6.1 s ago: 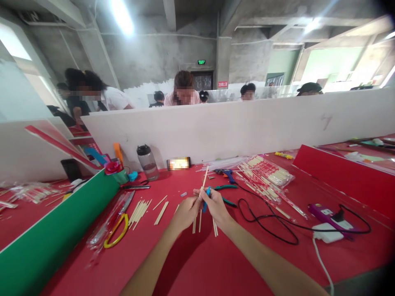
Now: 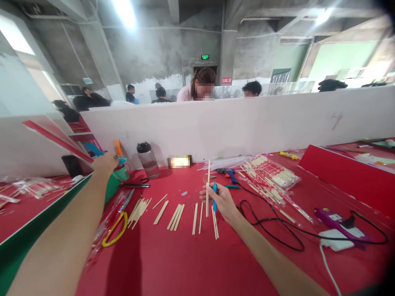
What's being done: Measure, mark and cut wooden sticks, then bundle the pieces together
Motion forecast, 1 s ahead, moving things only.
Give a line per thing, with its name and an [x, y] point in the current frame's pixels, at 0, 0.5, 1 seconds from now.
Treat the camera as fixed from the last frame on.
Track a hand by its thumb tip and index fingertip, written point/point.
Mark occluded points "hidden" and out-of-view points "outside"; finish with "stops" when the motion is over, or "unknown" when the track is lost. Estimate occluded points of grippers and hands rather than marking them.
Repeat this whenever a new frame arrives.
left hand: [124, 159]/[113, 160] [120, 156]/[118, 156] [143, 176]/[138, 180]

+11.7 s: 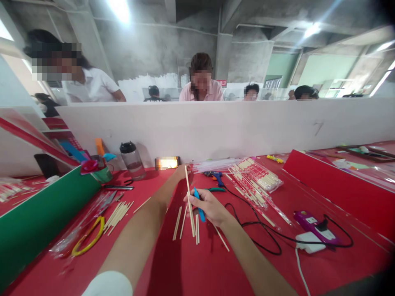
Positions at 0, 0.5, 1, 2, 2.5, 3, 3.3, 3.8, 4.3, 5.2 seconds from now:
blue craft knife: [200, 206] [206, 198] [210, 196] [232, 186] [249, 183] [210, 198] [205, 194] [213, 189] [204, 200] [202, 194]
long wooden chopstick pair: [189, 201] [198, 190] [203, 188] [228, 175] [248, 173] [204, 189] [199, 194] [209, 189] [199, 187] [193, 188]
left hand: [192, 171]/[192, 169] [166, 179]/[169, 179] unknown
right hand: [189, 198]/[186, 201] [198, 188]/[198, 190] [202, 185]/[203, 186] [228, 173]/[230, 175] [246, 168]/[246, 172] [201, 187]/[203, 191] [197, 192]/[198, 198] [205, 188]/[207, 190] [195, 188]/[197, 192] [191, 194]/[195, 194]

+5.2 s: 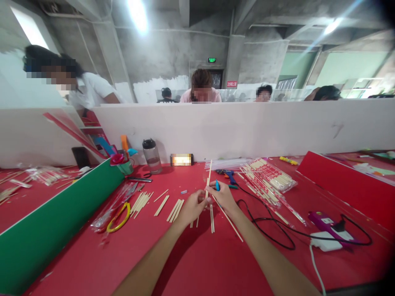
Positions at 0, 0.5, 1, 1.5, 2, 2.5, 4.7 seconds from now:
blue craft knife: [217, 187] [221, 189] [214, 190] [210, 194] [210, 194] [211, 193] [215, 189]
long wooden chopstick pair: [209, 181] [211, 183] [205, 182] [201, 187] stops
left hand: [211, 198]/[209, 198] [211, 207]/[213, 203] [208, 203]/[209, 202] [202, 200]/[202, 200] [205, 200]/[202, 201] [204, 200]/[202, 196] [155, 195]/[153, 195]
right hand: [207, 186]/[210, 187] [209, 185]/[215, 183] [205, 189]/[205, 191] [202, 191]/[202, 197] [202, 191]/[201, 197] [203, 191]/[201, 191] [207, 189]/[206, 186]

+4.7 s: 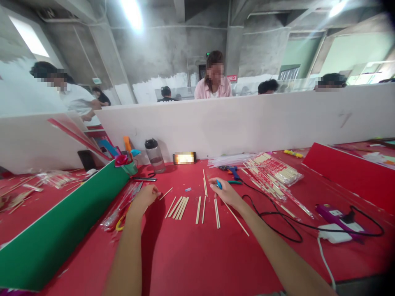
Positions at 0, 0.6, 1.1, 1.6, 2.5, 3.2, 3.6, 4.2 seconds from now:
short thin wooden stick: [166, 194] [168, 187] [167, 197] hidden hidden [172, 203] [164, 202] [155, 202]
left hand: [160, 193]/[157, 193] [165, 184]/[164, 185] [171, 190]/[169, 186] [170, 201]/[168, 200] [176, 205]/[176, 203] [172, 203]/[166, 201] unknown

